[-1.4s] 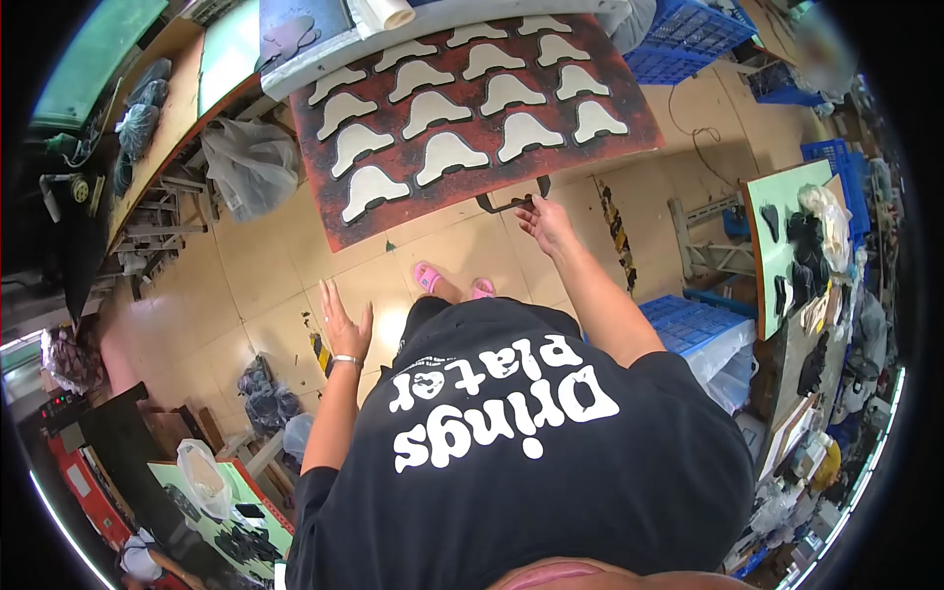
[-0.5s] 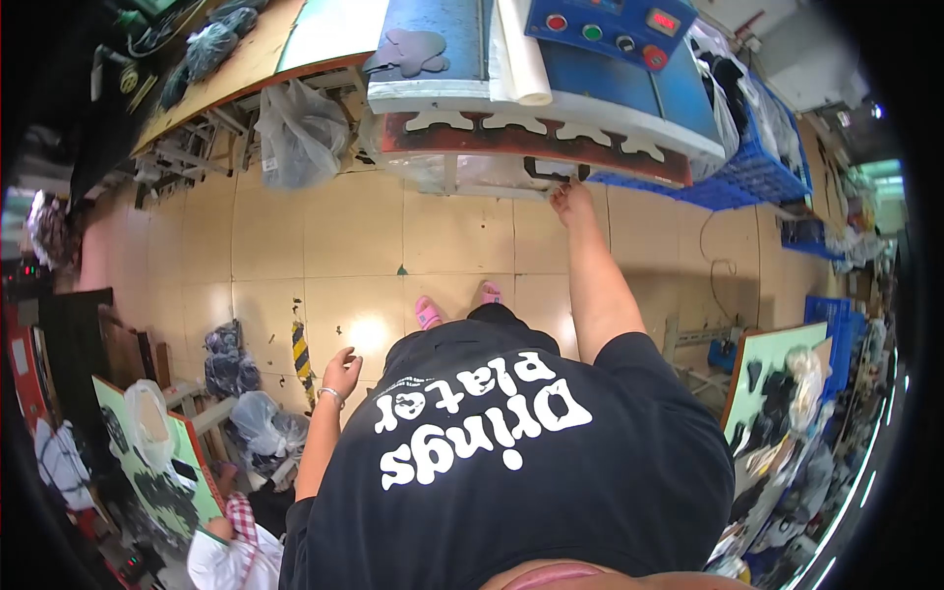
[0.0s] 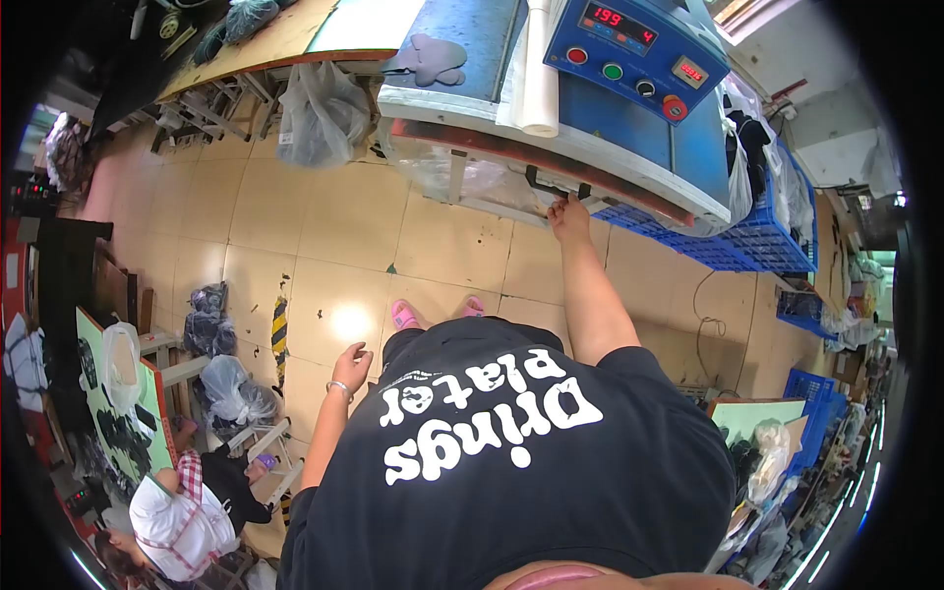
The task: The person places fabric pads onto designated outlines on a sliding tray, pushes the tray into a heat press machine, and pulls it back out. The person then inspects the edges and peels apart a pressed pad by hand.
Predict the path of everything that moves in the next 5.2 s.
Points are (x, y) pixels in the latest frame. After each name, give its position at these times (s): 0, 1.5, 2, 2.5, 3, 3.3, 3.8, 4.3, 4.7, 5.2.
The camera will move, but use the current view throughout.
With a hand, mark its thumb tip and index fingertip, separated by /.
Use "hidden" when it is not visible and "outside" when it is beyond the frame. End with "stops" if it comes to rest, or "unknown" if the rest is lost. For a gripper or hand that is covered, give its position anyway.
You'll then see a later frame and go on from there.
left hand: (370, 353)/(362, 343) (379, 365)/(372, 363) (370, 352)/(365, 349) (371, 352)/(365, 349) (376, 347)/(369, 343) (377, 351)/(367, 346) (377, 349)/(367, 347) (378, 342)/(373, 341) (460, 408)/(478, 337) (507, 565)/outside

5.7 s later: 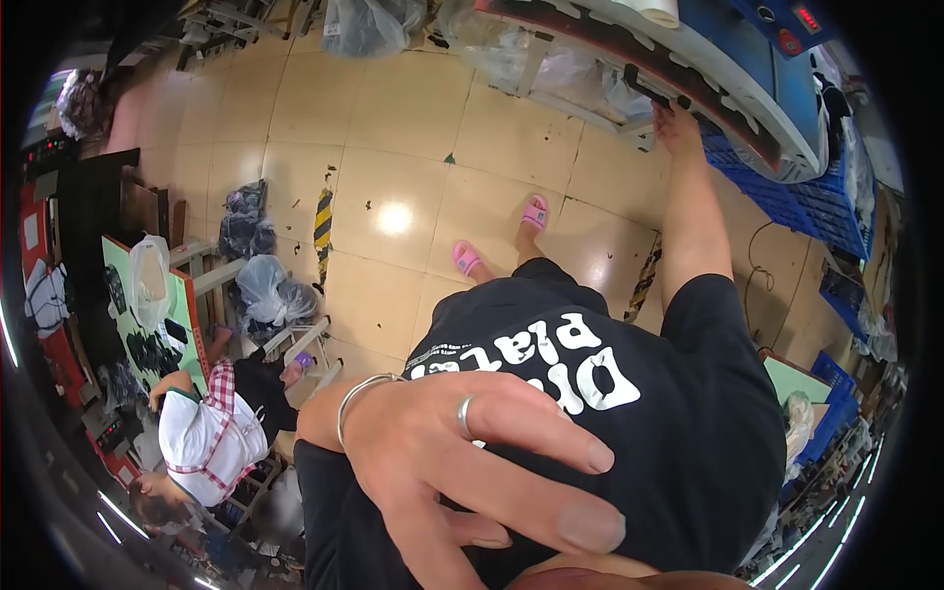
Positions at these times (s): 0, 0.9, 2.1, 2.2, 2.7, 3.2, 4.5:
red and black sliding tray: (642, 62) (629, 77) (625, 148) stops
grey bell-shaped fabric pad: hidden (705, 267) (705, 267) (705, 267) (702, 260) (727, 219) (715, 260)
grey bell-shaped fabric pad: hidden (659, 231) (659, 231) (659, 231) (666, 229) (686, 199) (674, 216)
left hand: (507, 535)/outside (400, 255)/(402, 255) (540, 251)/(541, 237) (573, 243)/(572, 228) (667, 237)/(659, 203) (684, 198)/(675, 185) (737, 249)/(745, 241)
right hand: (670, 99)/(660, 104) (664, 151)/(652, 150) (620, 283)/(607, 284) (623, 291)/(615, 294) (715, 273)/(730, 263) (741, 230)/(744, 226) (745, 254)/(745, 250)

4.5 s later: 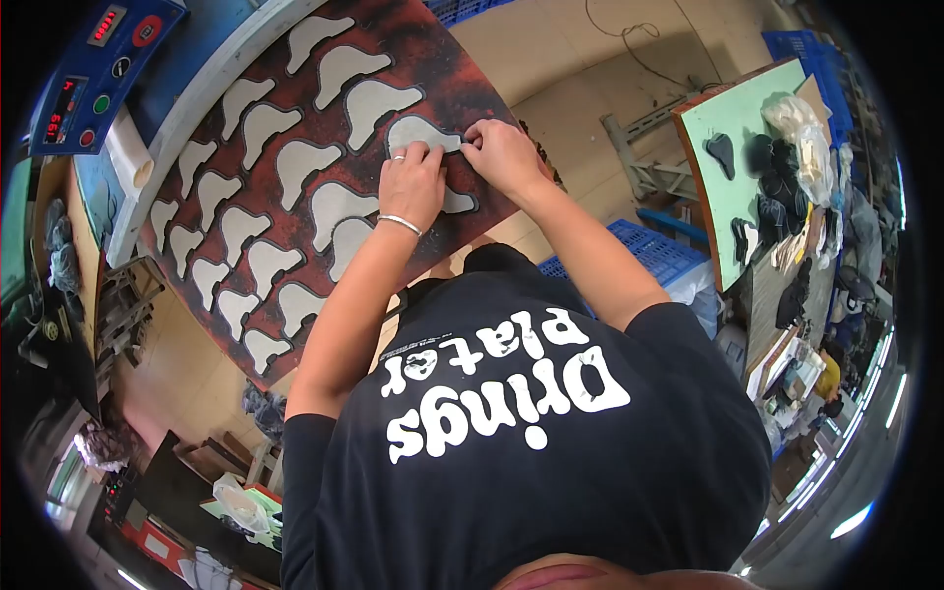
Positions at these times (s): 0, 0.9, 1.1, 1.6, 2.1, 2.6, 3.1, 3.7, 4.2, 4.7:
left hand: (440, 170)/(441, 150) (440, 161)/(433, 149) (432, 158)/(428, 150) (423, 153)/(425, 149) (424, 152)/(428, 151) (429, 153)/(432, 154) stops
right hand: (469, 147)/(472, 137) (455, 147)/(455, 145) (444, 148)/(440, 134) (440, 150)/(434, 131) (443, 150)/(437, 131) (444, 147)/(443, 134) stops

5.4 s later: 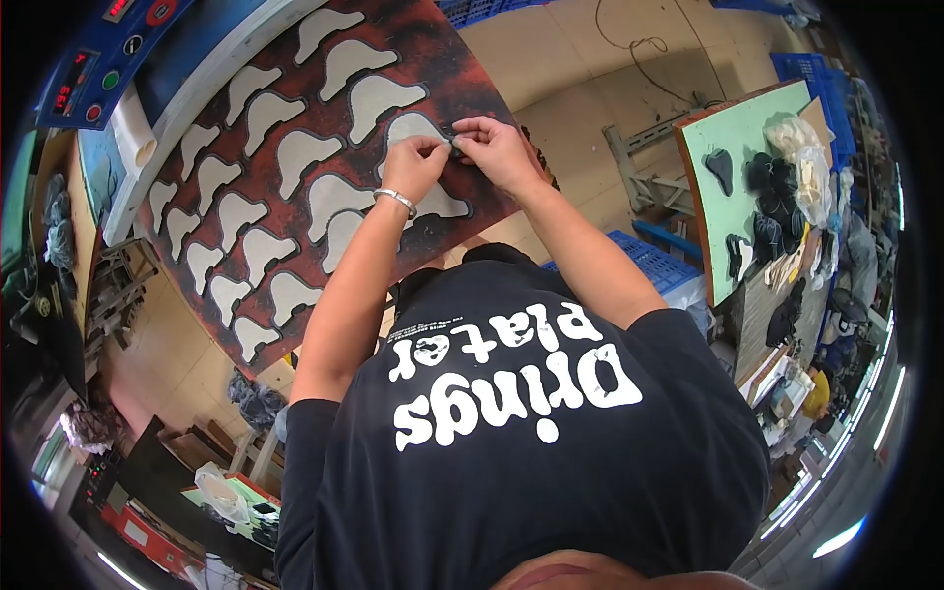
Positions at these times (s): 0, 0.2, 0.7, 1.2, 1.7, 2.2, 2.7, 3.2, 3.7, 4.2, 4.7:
left hand: (440, 147)/(438, 150) (438, 147)/(436, 148) (438, 145)/(440, 148) (435, 145)/(436, 145) (428, 146)/(428, 141) (422, 144)/(420, 142) (429, 146)/(426, 142) (426, 148)/(424, 145) stops
right hand: (457, 140)/(454, 129) (458, 141)/(454, 130) (460, 142)/(458, 132) (452, 144)/(444, 128) (442, 139)/(440, 119) (435, 142)/(430, 114) (446, 140)/(442, 113) (442, 146)/(440, 115) (442, 146)/(440, 112) (445, 151)/(438, 114) (447, 151)/(445, 111)

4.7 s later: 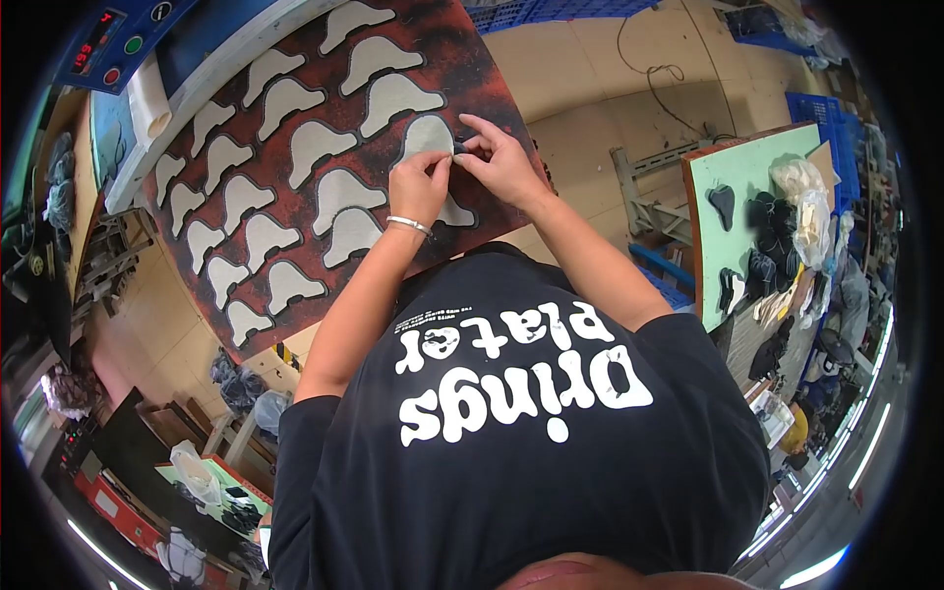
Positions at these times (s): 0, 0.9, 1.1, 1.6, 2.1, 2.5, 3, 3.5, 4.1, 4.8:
grey bell-shaped fabric pad: (428, 136) (415, 136) (411, 132) (406, 160) (415, 154) (437, 143) (434, 158) (434, 156) (442, 148) (443, 149)
left hand: (445, 159)/(444, 155) (440, 167)/(445, 165) (436, 167)/(439, 163) (433, 183)/(433, 179) (440, 198)/(439, 191) (449, 198)/(446, 190) (451, 198)/(451, 194) (452, 195)/(450, 193) (448, 187)/(447, 186) (441, 195)/(444, 194)
right hand: (461, 160)/(463, 120) (460, 168)/(460, 144) (460, 171)/(457, 152) (454, 187)/(450, 177) (463, 193)/(460, 185) (471, 190)/(468, 190) (473, 197)/(470, 190) (473, 194)/(470, 187) (468, 184)/(468, 180) (462, 188)/(459, 191)

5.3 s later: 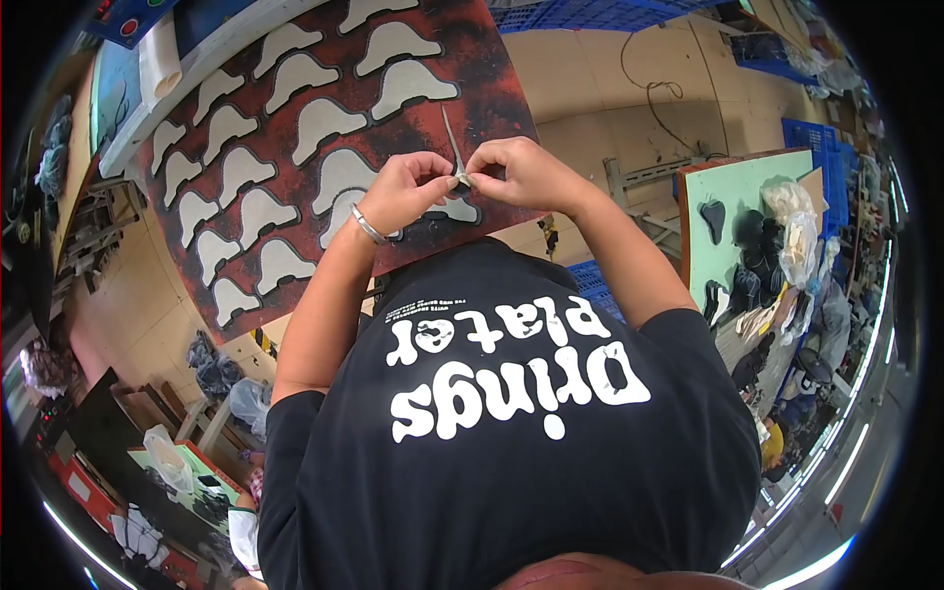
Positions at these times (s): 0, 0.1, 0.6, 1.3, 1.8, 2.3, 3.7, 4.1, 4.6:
grey bell-shaped fabric pad: (453, 143) (458, 143) (447, 142) (451, 148) (462, 137) (452, 147) (464, 144) (473, 147) (470, 151)

